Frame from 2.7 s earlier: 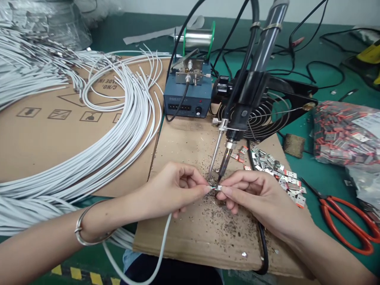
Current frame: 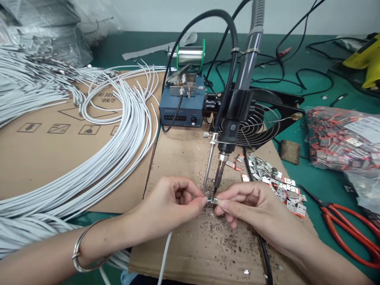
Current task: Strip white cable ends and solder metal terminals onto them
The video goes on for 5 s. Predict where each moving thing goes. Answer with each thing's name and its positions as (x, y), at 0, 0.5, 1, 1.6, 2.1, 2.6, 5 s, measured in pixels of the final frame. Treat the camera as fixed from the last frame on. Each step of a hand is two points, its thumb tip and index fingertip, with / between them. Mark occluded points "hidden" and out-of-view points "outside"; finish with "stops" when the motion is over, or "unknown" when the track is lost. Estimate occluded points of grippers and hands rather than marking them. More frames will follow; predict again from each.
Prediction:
white cable: (164, 261) (162, 272) (162, 273) (161, 277) (161, 277) outside hidden
metal USB terminal: (215, 201) (214, 202) (215, 201) (216, 203) (214, 203) (223, 224) hidden
left hand: (212, 203)/(203, 210) (208, 203)/(201, 210) (207, 204)/(202, 210) (208, 206)/(204, 212) (208, 206)/(203, 212) (224, 251)/(211, 239) (100, 191)/(96, 195)
right hand: (214, 205)/(214, 205) (214, 205)/(214, 206) (214, 206)/(216, 205) (216, 207)/(217, 206) (213, 210)/(215, 206) (223, 233)/(227, 230) unknown

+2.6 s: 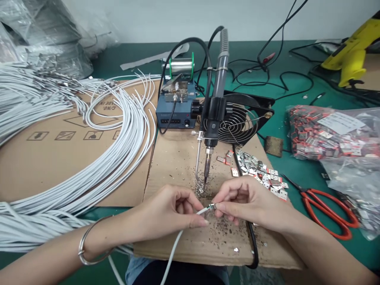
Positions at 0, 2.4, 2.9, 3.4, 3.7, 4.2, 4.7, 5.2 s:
white cable: hidden hidden (31, 255) hidden outside outside outside outside
left hand: (213, 227)/(204, 221) (107, 187)/(104, 190) (57, 173)/(77, 189) unknown

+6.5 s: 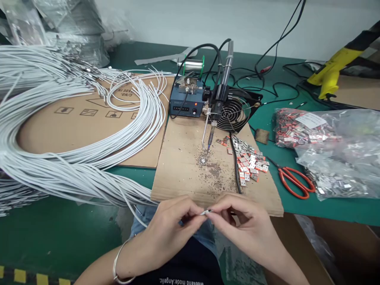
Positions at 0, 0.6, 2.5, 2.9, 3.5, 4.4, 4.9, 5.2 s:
white cable: (134, 214) (136, 210) (134, 210) (134, 209) (135, 207) (180, 204) (169, 192) (166, 196)
red-handled scissors: (291, 178) (291, 178) hidden hidden (241, 223) (291, 181) stops
left hand: (202, 218)/(201, 227) (208, 214)/(201, 219) (209, 207)/(212, 203) (210, 207)/(212, 205) (211, 207)/(217, 205) (201, 188)/(187, 193) (196, 171)/(186, 171) (202, 158)/(198, 159)
right hand: (206, 215)/(210, 226) (218, 207)/(223, 209) unknown

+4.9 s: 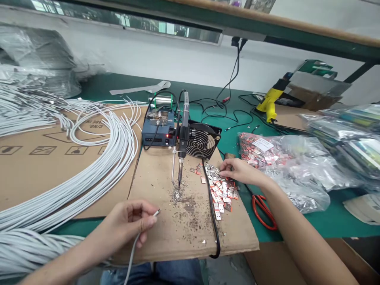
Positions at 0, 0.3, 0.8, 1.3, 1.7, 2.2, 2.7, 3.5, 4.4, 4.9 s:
white cable: (131, 257) (131, 260) (136, 246) (137, 241) (138, 239) (139, 237) (139, 237) (138, 239) (139, 236) (139, 239)
metal USB terminal: hidden (217, 175) (182, 189) (181, 188) (180, 187) (181, 188) stops
left hand: (165, 220)/(155, 219) (174, 198)/(170, 199) (177, 195)/(176, 199) (178, 195)/(178, 199) (177, 192)/(177, 196) (177, 193)/(178, 197) (177, 193)/(178, 196) (177, 193)/(176, 200) stops
right hand: (217, 172)/(219, 172) (212, 178)/(217, 182) (178, 192)/(182, 192) (178, 190)/(183, 191) (179, 189)/(182, 190) (180, 188)/(182, 189) (180, 189)/(182, 190) (182, 190)/(182, 191) stops

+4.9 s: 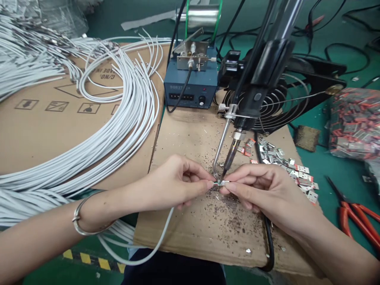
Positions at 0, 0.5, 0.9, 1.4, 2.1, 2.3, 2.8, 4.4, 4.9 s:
left hand: (218, 187)/(214, 194) (218, 188)/(216, 195) (217, 187)/(215, 195) (217, 188)/(216, 195) (218, 189)/(212, 195) (217, 188)/(213, 195) (216, 188)/(213, 195) (118, 159)/(110, 168) (94, 153)/(102, 161)

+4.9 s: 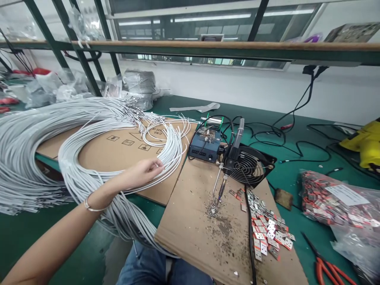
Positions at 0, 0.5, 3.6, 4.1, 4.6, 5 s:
white cable: (126, 207) (148, 241) (140, 235) stops
red-handled scissors: (325, 268) (325, 268) hidden hidden (313, 268) (313, 268)
left hand: (167, 167)/(162, 173) (236, 274)/outside (206, 264)/(209, 264) (211, 273)/(209, 269) (213, 272)/outside (210, 282)/outside

